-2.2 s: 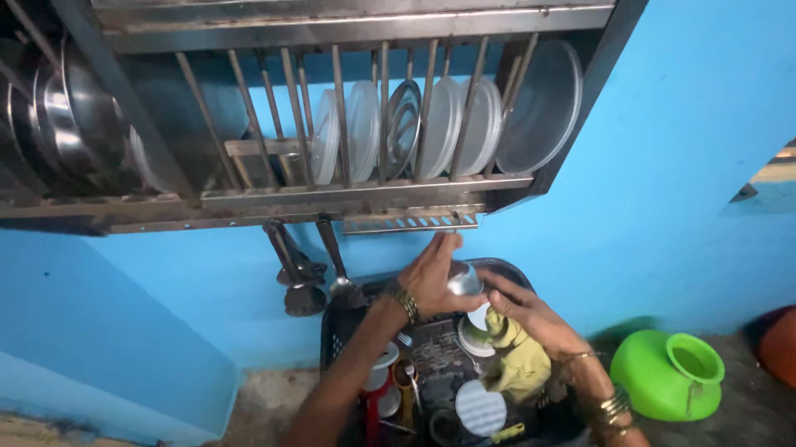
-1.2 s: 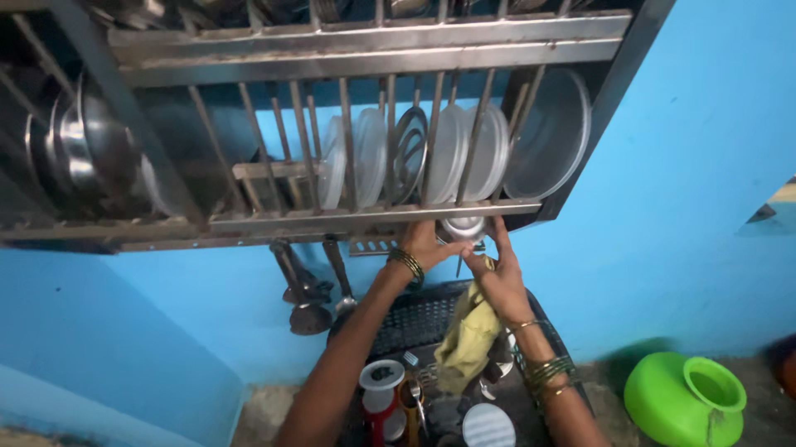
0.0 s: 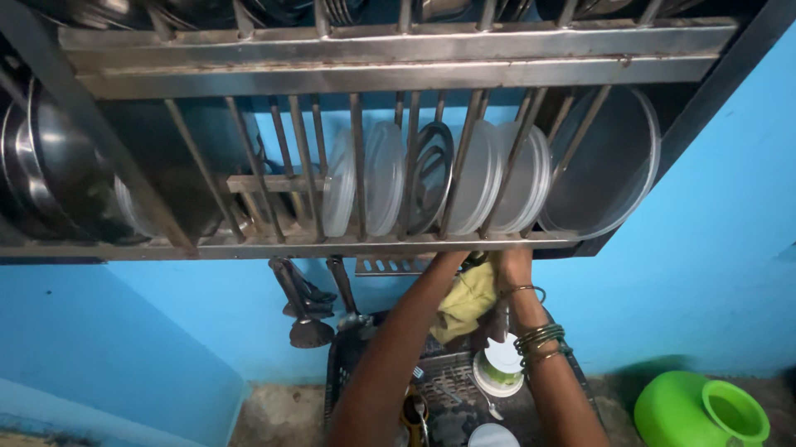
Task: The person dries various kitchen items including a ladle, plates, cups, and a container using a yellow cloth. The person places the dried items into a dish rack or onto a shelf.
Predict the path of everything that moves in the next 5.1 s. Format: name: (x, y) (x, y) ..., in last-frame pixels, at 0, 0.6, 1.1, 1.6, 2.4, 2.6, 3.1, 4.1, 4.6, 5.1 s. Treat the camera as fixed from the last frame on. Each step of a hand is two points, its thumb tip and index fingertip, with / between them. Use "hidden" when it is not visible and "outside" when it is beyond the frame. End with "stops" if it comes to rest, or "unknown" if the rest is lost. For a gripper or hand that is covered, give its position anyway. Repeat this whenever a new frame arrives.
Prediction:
yellow and brown cloth: (468, 302) (470, 301) (478, 310) (483, 346) (542, 445) outside outside outside (521, 444) (548, 438)
white plastic tub with green label: (500, 365) (500, 365) (500, 365) (500, 365) (500, 365) (500, 365) (500, 365) (502, 357) (501, 357) (491, 384)
left hand: (500, 210)/(481, 208) (506, 208)/(492, 208) (503, 215)/(492, 215) (510, 247)/(501, 233) (560, 414)/(567, 401) outside outside/(499, 444) (525, 381)/(494, 327) (522, 375)/(500, 323) (465, 364)/(440, 341)
right hand: (505, 219)/(495, 218) (500, 215)/(505, 209) (508, 222)/(512, 215) (521, 250)/(529, 229) (549, 446)/(547, 413) outside outside (537, 430)/(535, 430) (541, 406)/(544, 404) (586, 410)/(571, 403)

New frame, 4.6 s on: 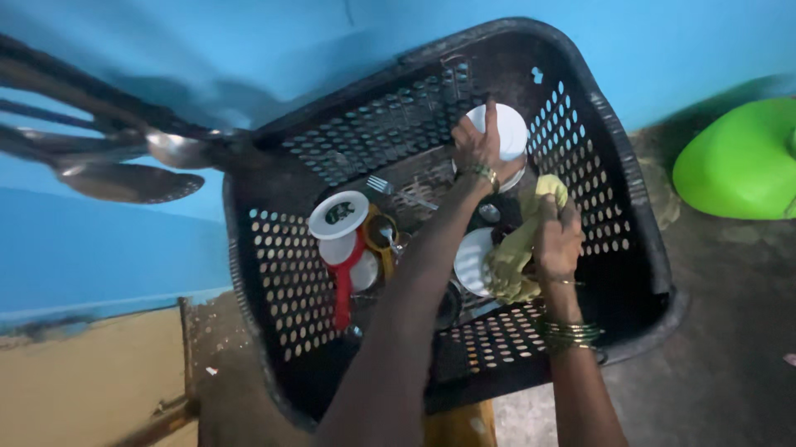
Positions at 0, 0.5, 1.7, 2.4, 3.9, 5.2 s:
yellow and brown cloth: (522, 246) (554, 259) (587, 133) (549, 256) (568, 309) (701, 122)
white plastic tub with green label: (494, 143) (466, 194) (418, 114) (461, 39) (532, 140) (510, 157)
left hand: (527, 159)/(491, 90) (425, 169)/(391, 141) (317, 83)/(400, 105) (349, 49)/(441, 66) (535, 49)/(530, 31) (504, 89)/(508, 42)
right hand: (551, 197)/(556, 193) (629, 210)/(599, 199) outside (499, 100)/outside (557, 197)/(542, 160) unknown

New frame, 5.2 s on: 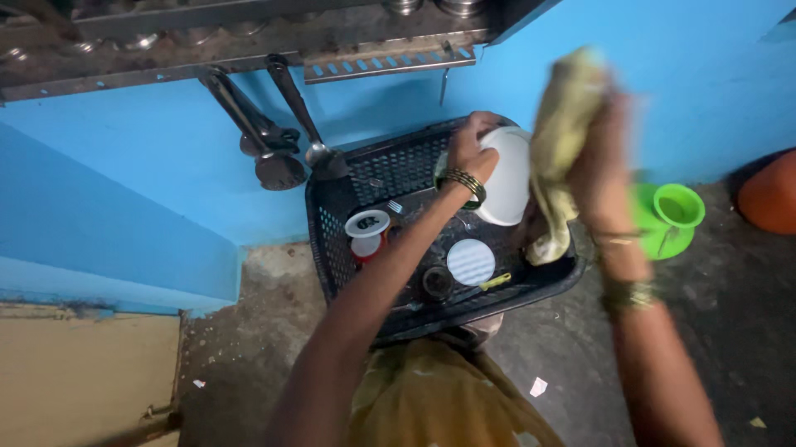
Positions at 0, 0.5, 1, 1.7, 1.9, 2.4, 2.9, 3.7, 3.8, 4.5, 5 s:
yellow and brown cloth: (560, 143) (516, 234) (529, 134) (523, 135) (534, 136) (507, 248) (503, 171) (529, 223) (509, 234) (525, 177) (514, 167)
white plastic tub with green label: (495, 174) (483, 182) (483, 169) (482, 177) (491, 157) (479, 157) (468, 153) (504, 176) (506, 167) (553, 117) (523, 124)
left hand: (491, 143)/(494, 122) (490, 163)/(486, 134) (490, 152)/(483, 126) (488, 149)/(485, 126) (484, 139)/(484, 116) (446, 150)/(442, 130) (459, 155)/(451, 142) (511, 170)/(506, 144) (509, 161)/(506, 141) (480, 160)/(462, 158) (488, 158)/(491, 171)
right hand: (627, 109)/(584, 77) (527, 162)/(527, 134) (533, 144)/(539, 130) (528, 153)/(522, 121) (531, 145)/(537, 126) (524, 197)/(527, 192) (501, 165)/(517, 132) (498, 201)/(486, 197) (509, 202)/(487, 201) (544, 154)/(540, 132) (522, 159)/(517, 133)

